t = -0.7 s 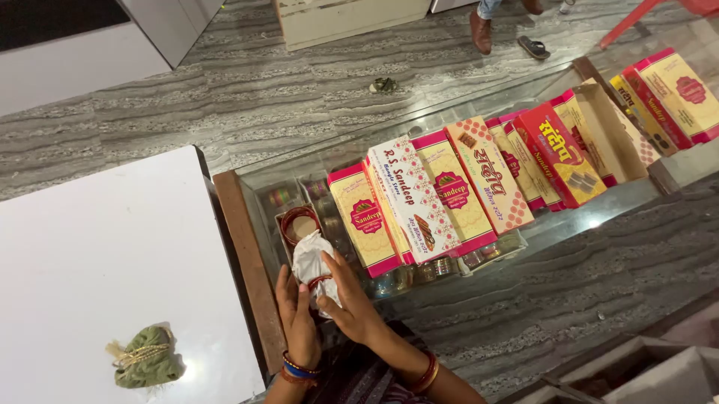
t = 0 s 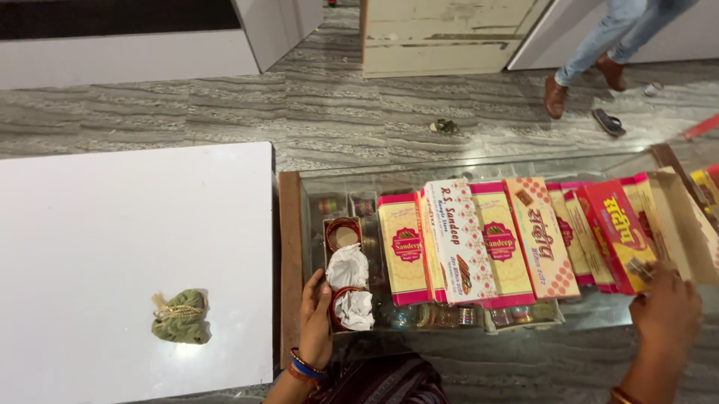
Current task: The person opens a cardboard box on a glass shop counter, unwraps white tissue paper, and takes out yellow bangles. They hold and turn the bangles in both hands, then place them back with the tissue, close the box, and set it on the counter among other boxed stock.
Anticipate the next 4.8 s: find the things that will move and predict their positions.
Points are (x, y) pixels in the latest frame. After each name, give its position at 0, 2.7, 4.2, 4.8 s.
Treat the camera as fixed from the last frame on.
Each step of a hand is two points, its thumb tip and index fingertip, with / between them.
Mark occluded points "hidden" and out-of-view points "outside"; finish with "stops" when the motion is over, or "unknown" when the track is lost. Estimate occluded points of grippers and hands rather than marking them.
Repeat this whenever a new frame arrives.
cardboard box of red bangles: (347, 273) (340, 272) (349, 310) (347, 310)
cream and pink Sandeep box lid: (679, 224) hidden (340, 316) (342, 315)
left hand: (326, 286)/(323, 271) (313, 276)/(334, 250) (339, 313)/(346, 279) (341, 309)/(348, 277)

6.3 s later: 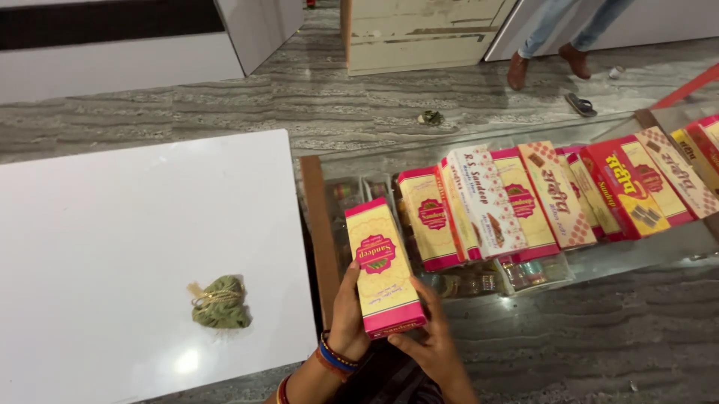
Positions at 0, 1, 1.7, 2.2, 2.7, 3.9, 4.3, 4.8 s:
cardboard box of red bangles: (382, 269) (415, 283) (394, 262) (419, 294) (423, 290) (384, 280) (388, 312) outside
cream and pink Sandeep box lid: (382, 267) (417, 283) (394, 262) (419, 294) (423, 290) (384, 278) (388, 312) outside
left hand: (355, 263)/(380, 258) (416, 290)/(406, 253) (388, 251)/(386, 215) (410, 294)/(447, 276) (401, 278)/(439, 257) (375, 271)/(349, 229) (392, 289)/(393, 267) (496, 399)/(501, 381)
right hand: (391, 337)/(416, 280) (390, 316)/(386, 289) (401, 307)/(380, 262) unknown

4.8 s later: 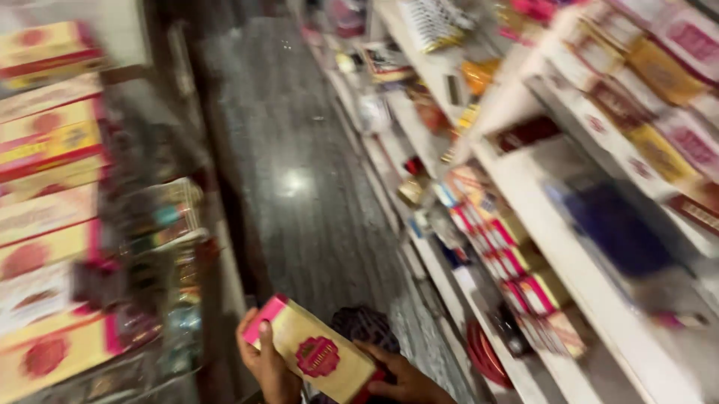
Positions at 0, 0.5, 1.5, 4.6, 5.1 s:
cardboard box of red bangles: (311, 352) (406, 348) outside hidden hidden
cream and pink Sandeep box lid: (311, 352) (406, 348) outside hidden hidden
left hand: (264, 323)/(257, 312) (378, 301)/(374, 285) (434, 364)/(432, 345) (335, 329)/(326, 313) (313, 310)/(303, 293)
right hand: (368, 383)/(358, 343) outside/(439, 365) outside unknown

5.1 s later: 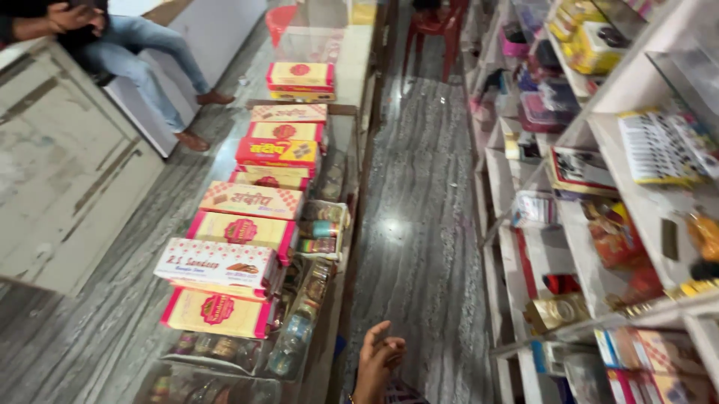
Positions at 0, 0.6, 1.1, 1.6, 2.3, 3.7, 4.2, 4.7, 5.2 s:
white R.S. Sandeep box lid: (216, 264) (216, 264) (228, 222) (181, 274) (183, 324) (171, 279) (147, 304) (31, 301) (31, 301)
white cardboard box of yellow bangles: (216, 269) (216, 269) (232, 229) (202, 283) (217, 326) (202, 333) (195, 337) (195, 338) (200, 334)
left hand: (392, 345)/(388, 324) (347, 317)/(343, 306) (265, 332)/(263, 325) (183, 336)/(195, 309) (180, 341)/(200, 309) (155, 348)/(183, 310) (147, 355)/(171, 313) (146, 357)/(172, 314) (152, 349)/(178, 314)

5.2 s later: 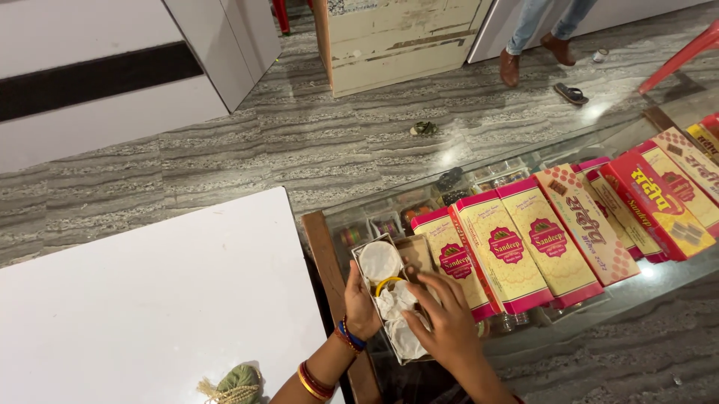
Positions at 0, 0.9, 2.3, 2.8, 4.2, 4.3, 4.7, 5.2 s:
white cardboard box of yellow bangles: (392, 299) (395, 301) (396, 301) (400, 302) (398, 302) (400, 303) stops
left hand: (352, 260)/(389, 253) (356, 261)/(391, 254) (356, 265)/(391, 257) (359, 265)/(392, 257) (359, 265)/(393, 257) (360, 264)/(393, 256) (361, 265)/(393, 256) (366, 267)/(399, 262)
right hand: (406, 310)/(412, 282) (390, 272)/(396, 243) (404, 293)/(406, 275) (406, 291)/(408, 278) (403, 289)/(409, 272) (402, 283)/(408, 265) (391, 258)/(397, 244) (402, 264)/(404, 246)

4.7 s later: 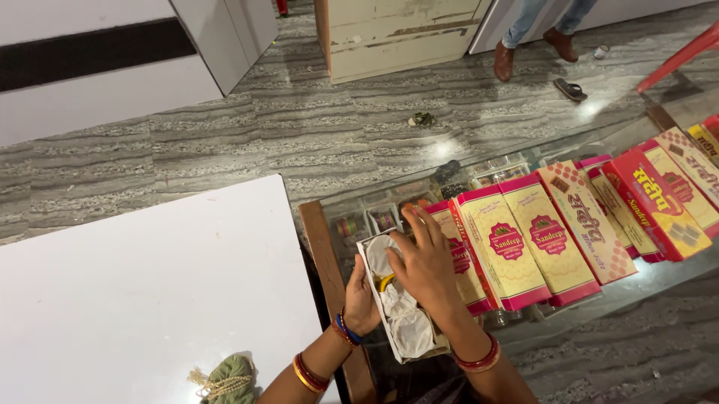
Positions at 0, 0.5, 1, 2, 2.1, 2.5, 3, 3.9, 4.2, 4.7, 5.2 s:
white cardboard box of yellow bangles: (398, 296) (400, 298) (402, 300) (405, 302) (403, 301) (404, 304) (402, 302) (397, 301) (384, 295) (339, 311) (345, 309)
yellow bangles in white tissue: (382, 255) (389, 259) (391, 260) (393, 262) (391, 261) (396, 264) (396, 268) (412, 247) (429, 253) (418, 332) (406, 331)
left hand: (359, 256)/(391, 247) (363, 258)/(397, 254) (365, 260)/(399, 254) (369, 261)/(403, 255) (369, 260)/(403, 255) (368, 262)/(402, 256) (366, 260)/(402, 257) (360, 259)/(395, 255) (340, 256)/(382, 248) (294, 276)/(339, 265) (333, 278)/(311, 253)
right hand: (390, 250)/(396, 235) (400, 256)/(403, 238) (401, 257)/(402, 238) (400, 255)/(406, 240) (403, 255)/(406, 239) (405, 259)/(408, 244) (409, 270)/(410, 251) (424, 247)/(417, 231) (441, 254)/(433, 235) (434, 327)/(422, 310) (419, 328)/(409, 309)

